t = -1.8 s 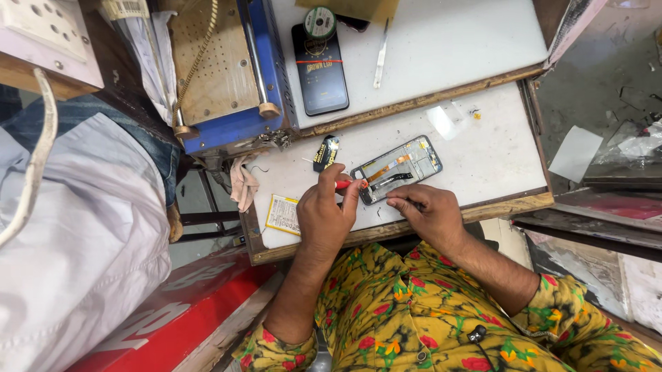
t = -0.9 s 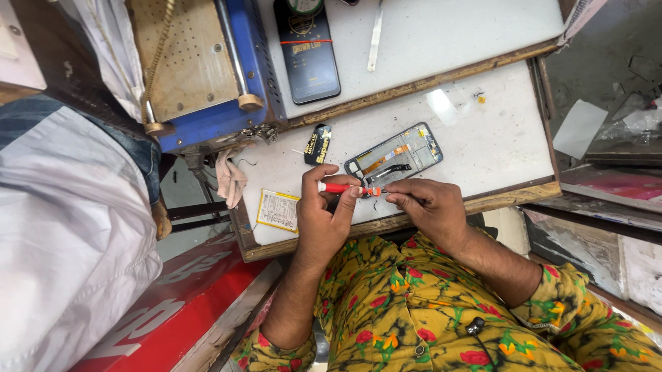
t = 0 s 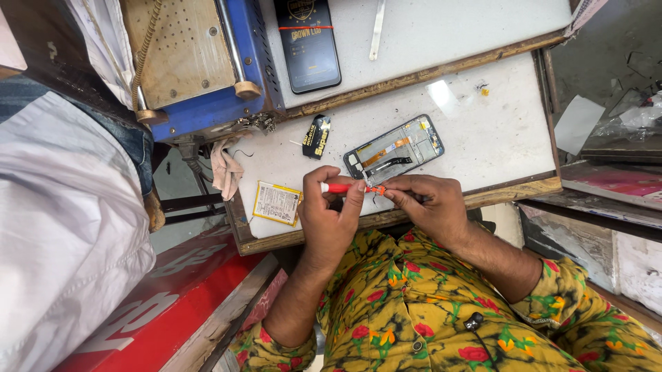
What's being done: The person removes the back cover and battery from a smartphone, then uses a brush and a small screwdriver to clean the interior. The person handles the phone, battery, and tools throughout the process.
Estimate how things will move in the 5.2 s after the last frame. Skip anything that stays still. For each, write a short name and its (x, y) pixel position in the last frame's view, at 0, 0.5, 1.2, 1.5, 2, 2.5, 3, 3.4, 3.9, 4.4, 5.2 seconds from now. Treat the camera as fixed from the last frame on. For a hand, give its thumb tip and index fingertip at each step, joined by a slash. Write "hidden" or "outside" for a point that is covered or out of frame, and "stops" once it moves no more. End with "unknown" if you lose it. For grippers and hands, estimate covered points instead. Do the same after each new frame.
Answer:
small red screwdriver: (350, 188) (343, 195) (285, 198) (286, 195) (291, 197) (293, 198) (294, 204) (296, 207) (306, 204) (252, 208) (313, 202)
left hand: (360, 184)/(336, 170) (351, 190)/(328, 179) (292, 192)/(268, 184) (291, 191)/(270, 180) (298, 192)/(276, 184) (297, 191)/(278, 183) (302, 199)/(277, 192) (306, 202)/(279, 196) (319, 198)/(295, 195) (261, 200)/(236, 199) (331, 199)/(299, 184)
right hand: (389, 194)/(390, 184) (389, 193)/(387, 185) (337, 188)/(327, 179) (331, 194)/(327, 183) (337, 195)/(336, 187) (344, 199)/(339, 192) (345, 197)/(345, 190) (344, 198)/(343, 194) (345, 195)/(345, 193) (335, 181)/(337, 173) (398, 185)/(382, 181)

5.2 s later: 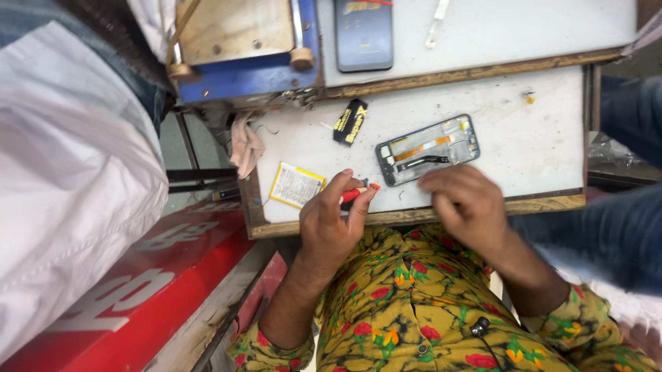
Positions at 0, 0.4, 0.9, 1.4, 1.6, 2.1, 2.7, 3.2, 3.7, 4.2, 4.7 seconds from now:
small red screwdriver: (354, 193) (374, 185) (397, 182) (398, 186) (398, 186) (398, 186) (398, 186) (365, 191) (365, 196) (356, 200) (329, 200)
left hand: (370, 192)/(345, 172) (386, 184)/(372, 164) (402, 193)/(403, 182) (400, 197)/(403, 185) (398, 202)/(408, 186) (404, 202)/(410, 188) (402, 194)/(402, 180) (373, 190)/(362, 174) (369, 195)/(357, 182) (360, 197)/(346, 184) (336, 197)/(318, 185)
right hand: (437, 187)/(422, 181) (420, 200)/(412, 182) (418, 197)/(414, 182) (418, 195)/(414, 183) (415, 194)/(412, 183) (413, 194)/(412, 183) (411, 198)/(409, 183) (402, 195)/(401, 184) (398, 194)/(401, 184) (404, 194)/(401, 182) (402, 184)/(395, 170)

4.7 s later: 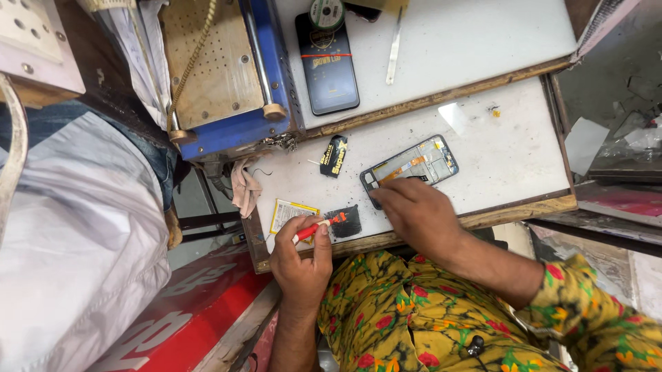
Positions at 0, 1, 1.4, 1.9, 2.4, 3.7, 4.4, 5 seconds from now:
small red screwdriver: (317, 227) (367, 214) (376, 215) (387, 216) hidden (373, 212) (328, 209) (320, 216)
left hand: (323, 223)/(304, 214) (374, 212)/(362, 199) (384, 223)/(395, 207) (391, 223)/(396, 211) (388, 219)/(395, 205) (386, 214)/(371, 197) (338, 205)/(314, 194) (331, 213)/(302, 202)
right hand: (386, 205)/(377, 193) (402, 212)/(394, 197) (402, 212)/(394, 195) (400, 216)/(393, 196) (401, 214)/(396, 196) (398, 217)/(393, 199) (364, 208)/(360, 197) (408, 206)/(393, 196)

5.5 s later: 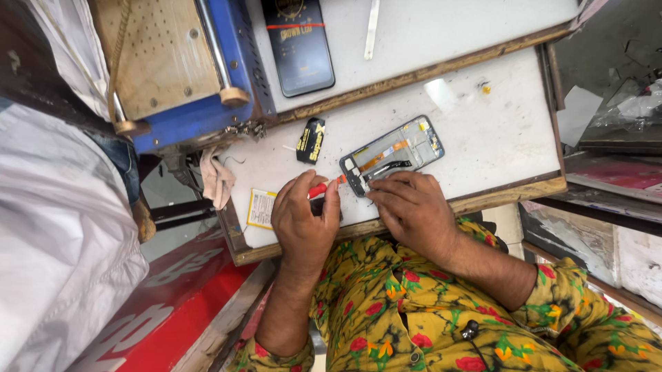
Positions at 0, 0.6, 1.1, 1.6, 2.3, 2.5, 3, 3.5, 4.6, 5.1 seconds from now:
small red screwdriver: (324, 187) hidden hidden (342, 178) hidden hidden hidden hidden (260, 230) (356, 184)
left hand: (335, 183)/(311, 169) (346, 190)/(351, 174) (344, 181)/(343, 167) (337, 184)/(333, 168) (341, 184)/(345, 168) (342, 182)/(345, 165) (337, 186)/(338, 170) (337, 179)/(331, 161) (273, 225)/(229, 208) (354, 189)/(356, 174)
right hand: (381, 207)/(371, 193) (379, 205)/(369, 190) (378, 206)/(368, 194) (377, 210)/(365, 200) (370, 200)/(362, 195) (364, 207)/(357, 202) (367, 206)/(359, 190) (368, 196)/(359, 180) (409, 185)/(392, 166) (402, 189)/(387, 169)

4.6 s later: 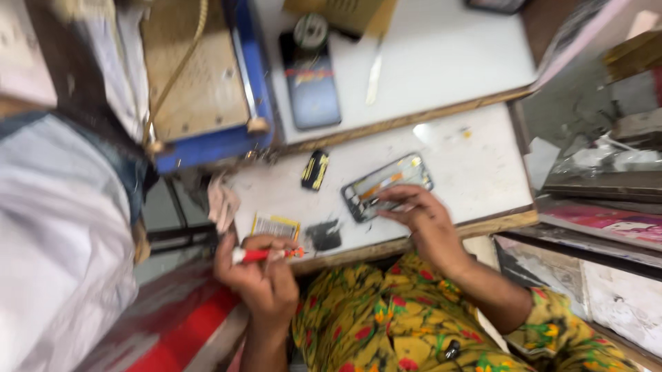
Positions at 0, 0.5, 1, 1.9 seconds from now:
small red screwdriver: (265, 255) (355, 213) (358, 215) (358, 206)
left hand: (277, 251)/(237, 232) (354, 218)/(356, 204) (346, 216)/(357, 208) (341, 212)/(358, 204)
right hand: (404, 215)/(388, 197) (397, 219)/(383, 200) (397, 218)/(383, 201) (392, 219)/(378, 203)

